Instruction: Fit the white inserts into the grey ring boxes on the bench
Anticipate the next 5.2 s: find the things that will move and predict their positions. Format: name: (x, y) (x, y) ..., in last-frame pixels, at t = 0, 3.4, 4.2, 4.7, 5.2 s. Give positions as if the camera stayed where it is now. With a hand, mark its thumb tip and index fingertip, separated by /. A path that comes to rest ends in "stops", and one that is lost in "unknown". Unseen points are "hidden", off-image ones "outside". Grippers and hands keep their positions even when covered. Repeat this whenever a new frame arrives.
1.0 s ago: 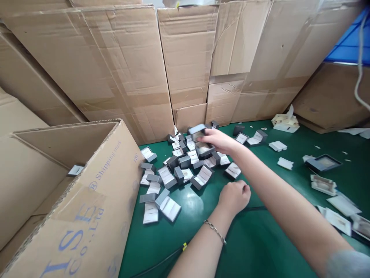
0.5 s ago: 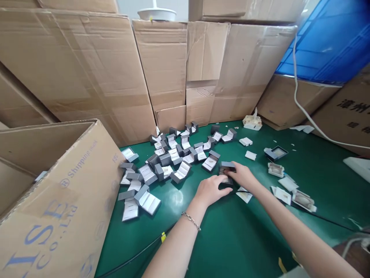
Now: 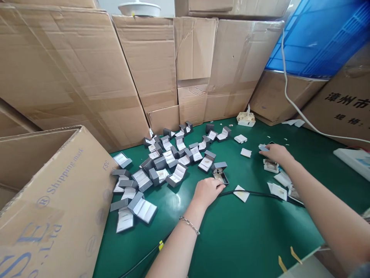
grey hinged ring box: hidden hidden (212, 142) (220, 150) (220, 150)

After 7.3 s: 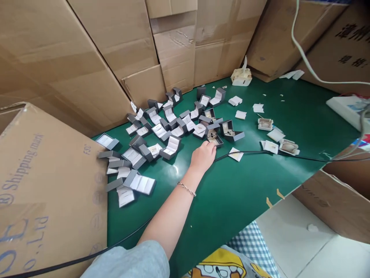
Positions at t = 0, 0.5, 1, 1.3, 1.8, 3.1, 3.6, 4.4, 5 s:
white square insert: (276, 134) (276, 134) (276, 134) (256, 140) (215, 152) (212, 133) (211, 133) (212, 134) (211, 136)

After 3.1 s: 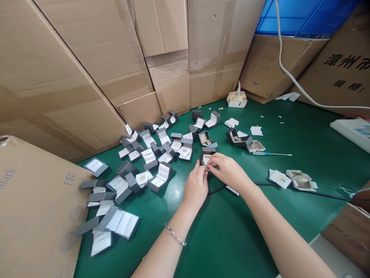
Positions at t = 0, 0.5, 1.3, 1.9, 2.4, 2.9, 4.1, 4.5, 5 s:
grey hinged ring box: (208, 159) (208, 160) (210, 158) (209, 160) (208, 164) (210, 166) (209, 167) (206, 165) (207, 165)
left hand: (204, 172)/(208, 173) (206, 174)/(209, 172) (208, 175)/(209, 176) (209, 178)/(208, 172) (210, 179)/(209, 175) (213, 181)/(210, 176) (215, 184)/(214, 175) (212, 180)/(210, 174) (210, 181)/(208, 176)
right hand: (211, 164)/(209, 169) (210, 163)/(207, 168) (210, 165)/(207, 170) (208, 166)/(207, 173) (215, 159)/(216, 146) (210, 164)/(207, 160) (215, 163)/(208, 160) (217, 169)/(218, 148) (267, 174)/(261, 168)

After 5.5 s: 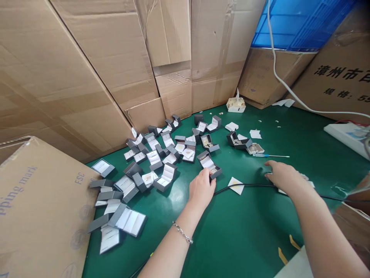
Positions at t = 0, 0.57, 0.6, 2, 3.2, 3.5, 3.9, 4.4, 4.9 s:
white square insert: (273, 175) (271, 176) (269, 175) (218, 145) (210, 157) (210, 158) (214, 153) (216, 147) (215, 175)
left hand: (212, 179)/(211, 177) (212, 181)/(212, 178) (212, 180)/(212, 178) (209, 177)/(211, 173) (217, 179)/(214, 177) (213, 180)/(213, 169) (212, 182)/(213, 176) (209, 172)/(207, 163) (209, 171)/(206, 162)

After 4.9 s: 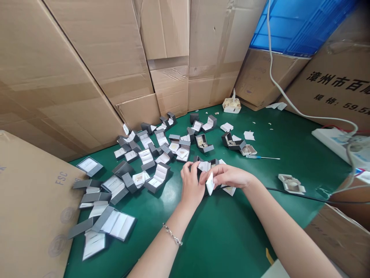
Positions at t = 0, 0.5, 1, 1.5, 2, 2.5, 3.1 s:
white square insert: (210, 184) (212, 164) (211, 172) (207, 166) (205, 165) stops
left hand: (202, 172)/(200, 163) (206, 177)/(206, 174) (208, 180)/(206, 169) (211, 181)/(213, 175) (207, 179)/(213, 173) (209, 177)/(214, 173) (205, 180)/(213, 174)
right hand: (214, 182)/(209, 183) (214, 163)/(210, 164) (210, 168)/(205, 169) (213, 157)/(209, 155) (210, 160)/(204, 159) (209, 160)/(205, 158) (207, 160)/(206, 161)

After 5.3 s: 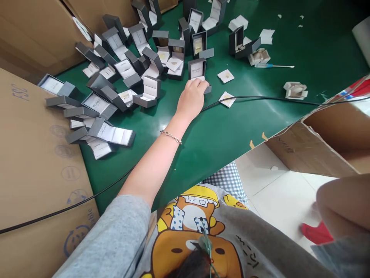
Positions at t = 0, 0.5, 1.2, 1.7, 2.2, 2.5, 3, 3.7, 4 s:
grey hinged ring box: (198, 78) (198, 69) (197, 73) (197, 76) (193, 71) (189, 76) (190, 70) (192, 71) (191, 74)
white square insert: (197, 71) (196, 63) (195, 67) (195, 69) hidden hidden hidden hidden hidden
white moulded tray insert: (259, 57) (259, 57) (256, 55) (264, 8) (199, 58) (192, 64) (191, 62) (191, 63) (192, 67)
left hand: (201, 88)/(209, 86) (201, 92)/(208, 89) (197, 90)/(204, 79) (197, 90)/(191, 64) (193, 67)/(183, 57) (199, 71)/(185, 54) (186, 62)/(184, 56) (184, 61)/(188, 63) (176, 52)/(191, 62)

